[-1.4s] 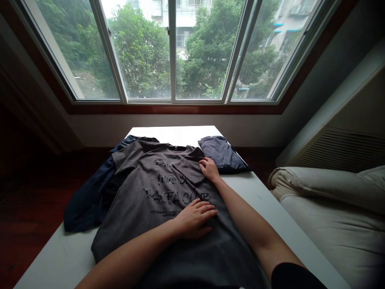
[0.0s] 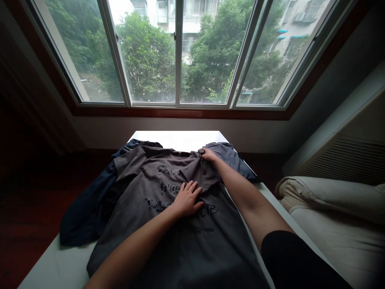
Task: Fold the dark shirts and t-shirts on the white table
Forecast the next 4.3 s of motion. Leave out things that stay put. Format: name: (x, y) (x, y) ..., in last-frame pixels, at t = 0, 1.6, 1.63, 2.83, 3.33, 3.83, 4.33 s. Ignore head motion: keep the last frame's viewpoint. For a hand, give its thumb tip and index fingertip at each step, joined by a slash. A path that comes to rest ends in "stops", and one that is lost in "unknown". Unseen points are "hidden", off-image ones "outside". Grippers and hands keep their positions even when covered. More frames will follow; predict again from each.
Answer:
dark gray printed t-shirt: (176, 210) (178, 213) (178, 213) (181, 212) (183, 211) (181, 215) (178, 225)
right hand: (200, 157)/(199, 152) (191, 167)/(193, 162) (191, 167)/(193, 162) (192, 166)/(194, 160) (194, 163)/(197, 157) (205, 170)/(203, 167) (241, 258)/(253, 264)

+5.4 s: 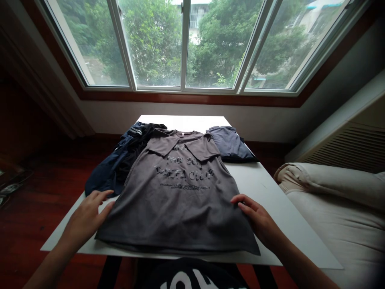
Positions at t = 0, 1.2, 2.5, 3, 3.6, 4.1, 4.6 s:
dark gray printed t-shirt: (179, 189) (169, 183) (152, 187) stops
left hand: (119, 203)/(118, 193) (184, 213)/(179, 223) (108, 228)/(106, 239) (113, 223)/(113, 223) (114, 220)/(114, 223) (109, 221)/(112, 223) (109, 221)/(112, 220)
right hand: (237, 202)/(232, 202) (207, 135)/(211, 136) (154, 129)/(154, 127) (153, 129)/(150, 122) (156, 129)/(157, 127) (160, 132)/(158, 131) (155, 133)/(155, 132)

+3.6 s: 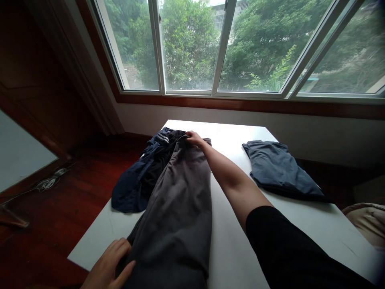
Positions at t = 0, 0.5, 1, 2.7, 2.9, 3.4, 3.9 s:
dark gray printed t-shirt: (179, 209) (179, 209) (179, 209) (211, 196) (212, 201) (215, 213) (242, 284)
right hand: (186, 140)/(186, 138) (190, 144)/(188, 142) (184, 144)/(183, 142) outside unknown

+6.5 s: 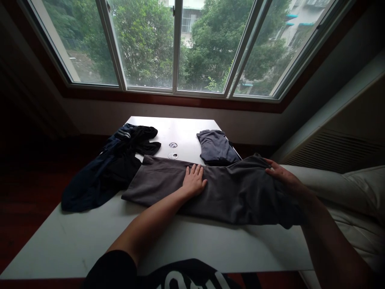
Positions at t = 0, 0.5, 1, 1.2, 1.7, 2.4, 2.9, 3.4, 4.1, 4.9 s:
dark gray printed t-shirt: (211, 193) (202, 191) (170, 189) (168, 189) (167, 188) (167, 187) (169, 189) (168, 187) (167, 185) (166, 184)
left hand: (207, 180)/(203, 168) (200, 174)/(201, 167) (146, 156)/(155, 164) (150, 171)/(151, 168) (146, 171)/(145, 164) (132, 182)/(133, 169) (167, 173)/(168, 163) (149, 175)/(148, 164) (143, 173)/(140, 164) (130, 187)/(138, 174)

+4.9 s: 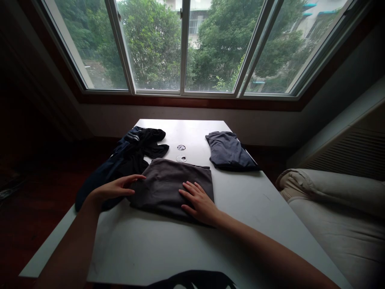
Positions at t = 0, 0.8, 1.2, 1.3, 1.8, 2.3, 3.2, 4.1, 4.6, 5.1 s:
dark gray printed t-shirt: (174, 189) (174, 190) (174, 190) (174, 190) (175, 191) (178, 190) (178, 193) (177, 192) (178, 193) (200, 210)
left hand: (138, 192)/(146, 178) (144, 188)/(139, 186) (143, 187)/(139, 184) (142, 191)/(137, 188) (150, 179)/(149, 178) (159, 199)/(163, 181) (169, 172)/(167, 162) (158, 169)/(153, 160) (163, 168)/(161, 167) (185, 175)/(186, 170)

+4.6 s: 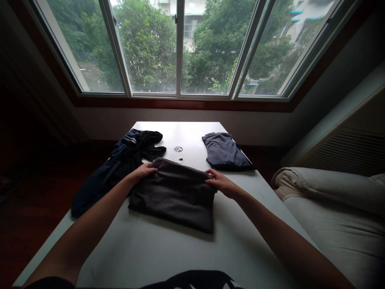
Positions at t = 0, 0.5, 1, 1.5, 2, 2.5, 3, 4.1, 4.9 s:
dark gray printed t-shirt: (176, 194) (197, 210) (199, 209) (214, 204) (211, 189) (204, 194) (203, 195) (205, 192) (247, 147)
left hand: (160, 170)/(159, 169) (182, 177)/(183, 171) (193, 178)/(196, 164) (179, 189)/(180, 185) (182, 155)/(179, 152) unknown
right hand: (205, 181)/(204, 176) (238, 195)/(236, 191) (198, 179)/(193, 165) (227, 172)/(227, 168) (240, 166)/(238, 162) (209, 173)/(211, 160) (209, 171)/(204, 165) (211, 167)/(206, 158) (285, 151)/(290, 137)

